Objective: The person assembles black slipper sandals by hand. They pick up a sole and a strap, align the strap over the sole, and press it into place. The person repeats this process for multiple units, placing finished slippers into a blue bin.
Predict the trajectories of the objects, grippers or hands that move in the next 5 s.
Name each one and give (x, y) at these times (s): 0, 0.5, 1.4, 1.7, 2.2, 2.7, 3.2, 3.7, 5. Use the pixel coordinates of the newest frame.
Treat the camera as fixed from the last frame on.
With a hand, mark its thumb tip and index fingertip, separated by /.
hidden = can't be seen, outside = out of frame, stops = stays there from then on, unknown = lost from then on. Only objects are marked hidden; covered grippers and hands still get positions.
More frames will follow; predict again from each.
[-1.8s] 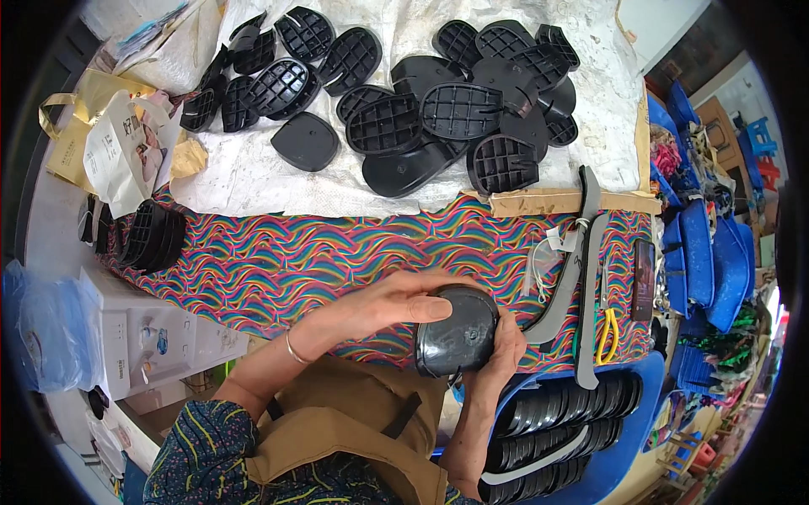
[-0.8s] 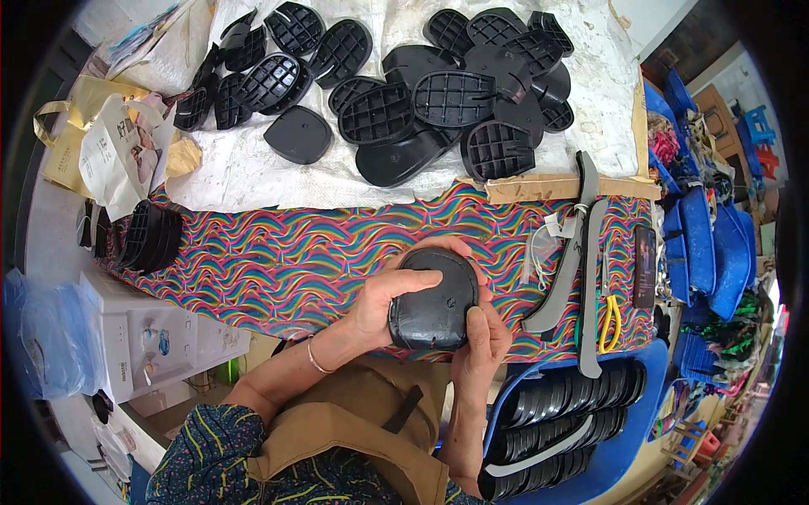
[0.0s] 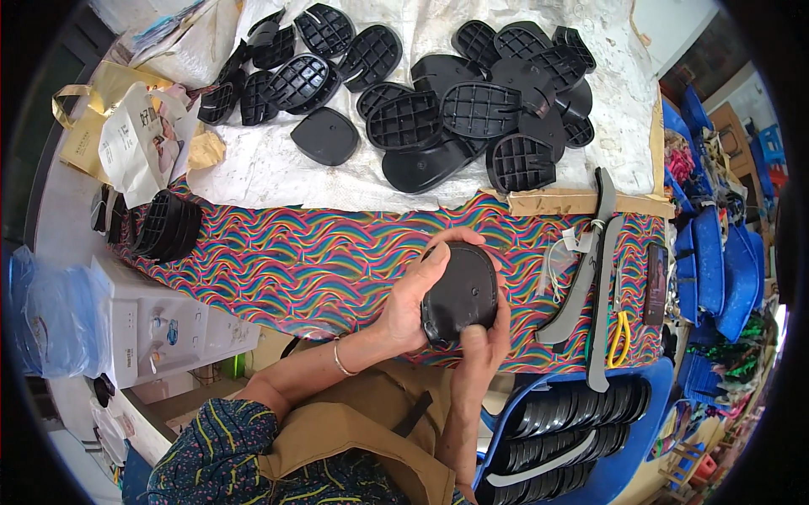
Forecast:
black plastic heel piece: (459, 294) (448, 277) (141, 200) (152, 213) hidden hidden hidden hidden hidden
stack of black heel pieces: (167, 227) (167, 227) (167, 227) (167, 227) (157, 225) (166, 231) (183, 258) (272, 253) (526, 403)
left hand: (441, 242)/(478, 238) (403, 215)/(453, 219) (174, 181)/(149, 166) (186, 190)/(163, 183) (153, 195)/(156, 185) (156, 213)/(164, 201) (180, 250)/(174, 211) (225, 249)/(219, 197) (488, 452)/(558, 360)
right hand: (464, 317)/(491, 285) (444, 322)/(477, 269) (453, 291)/(453, 273) (457, 291)/(454, 275) (448, 292)/(446, 275) (285, 282)/(285, 274) (204, 279)/(230, 236) (248, 289)/(313, 212) (480, 432)/(569, 392)

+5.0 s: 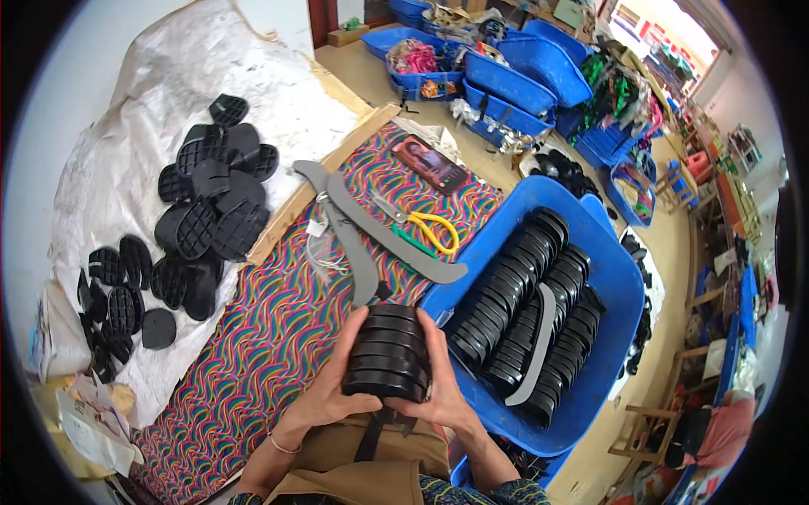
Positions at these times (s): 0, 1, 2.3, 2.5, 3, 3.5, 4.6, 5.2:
stack of black heel pieces: (388, 355) (613, 412) (620, 406) (619, 407) (619, 403) (618, 403) (620, 391) (636, 275)
black plastic heel piece: (590, 302) (590, 302) (589, 310) (588, 312) (587, 306) (586, 305) (580, 316) hidden
left hand: (389, 412)/(362, 310) (525, 347)/(530, 323) (585, 297)/(595, 296) (582, 303)/(592, 303) (589, 295)/(599, 290) (585, 296)/(592, 293) (581, 316)/(587, 311) (593, 322)/(598, 302)
right hand: (389, 402)/(419, 312) (606, 440)/(618, 414) (615, 421)/(615, 415) (615, 420)/(616, 415) (615, 418)/(616, 416) (610, 423)/(611, 423) (613, 408)/(623, 408) (626, 303)/(658, 270)

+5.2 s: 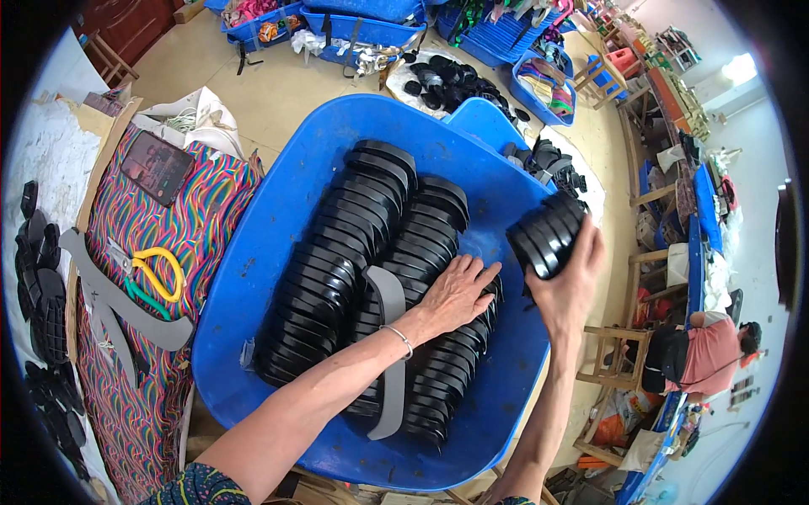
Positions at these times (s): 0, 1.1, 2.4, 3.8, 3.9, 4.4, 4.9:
stack of black heel pieces: (547, 235) (482, 244) (472, 255) stops
gray curved strap: (394, 356) (394, 356) (394, 356) (415, 336) (417, 335) (401, 341) (343, 373)
left hand: (490, 296)/(495, 264) (477, 311)/(483, 286) (303, 369)/(310, 351) (200, 449)/(204, 438) (199, 449)/(204, 439) (198, 447)/(203, 437) (202, 443)/(209, 430)
right hand: (539, 269)/(593, 213) (494, 271)/(495, 212) (484, 245)/(512, 216) (423, 331)/(431, 325) (426, 332)/(433, 321) (408, 337)/(424, 320) (358, 371)/(372, 347)

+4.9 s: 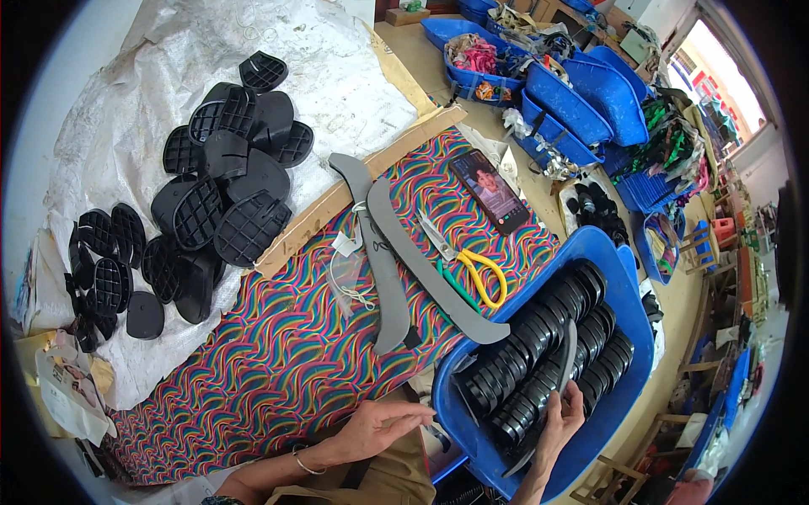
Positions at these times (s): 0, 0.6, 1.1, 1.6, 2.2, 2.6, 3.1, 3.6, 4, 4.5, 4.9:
gray curved strap: (560, 391) (447, 384) (437, 386) (398, 349) (384, 354) (403, 333) (393, 284) (402, 281) stops
gray curved strap: hidden hidden hidden hidden (392, 356) (421, 353) (630, 396) (462, 388) (354, 399) (280, 405) (263, 403)
left hand: (418, 422)/(431, 412) (437, 386)/(452, 366) (430, 382)/(445, 354) (373, 341)/(404, 318) (380, 358)/(396, 324) (396, 350)/(408, 327) (366, 253)/(378, 232) (380, 270)/(380, 231) (330, 376)/(330, 311) (216, 377)/(203, 340) (253, 425)/(245, 413)
right hand: (551, 396)/(563, 384) (433, 404)/(459, 385) (424, 407)/(449, 387) (401, 366)/(420, 336) (397, 358)/(402, 344) (440, 358)/(438, 355) (645, 398)/(641, 379) (468, 381)/(452, 388) (357, 386)/(338, 398) (404, 416)/(390, 363) (331, 437)/(339, 432)

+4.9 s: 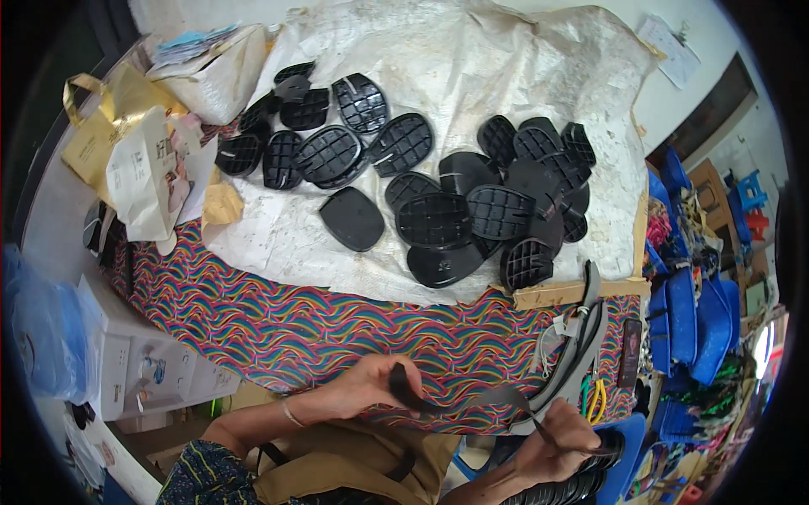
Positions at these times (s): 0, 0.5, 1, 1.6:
gray curved strap: (480, 400) (509, 498) (476, 410) (444, 329)
left hand: (413, 401)/(418, 387) (442, 244)/(443, 190) (453, 240)/(452, 188) (450, 241)/(451, 190)
right hand: (564, 449)/(551, 449) outside (596, 486)/(577, 492) (473, 273)/(465, 252)

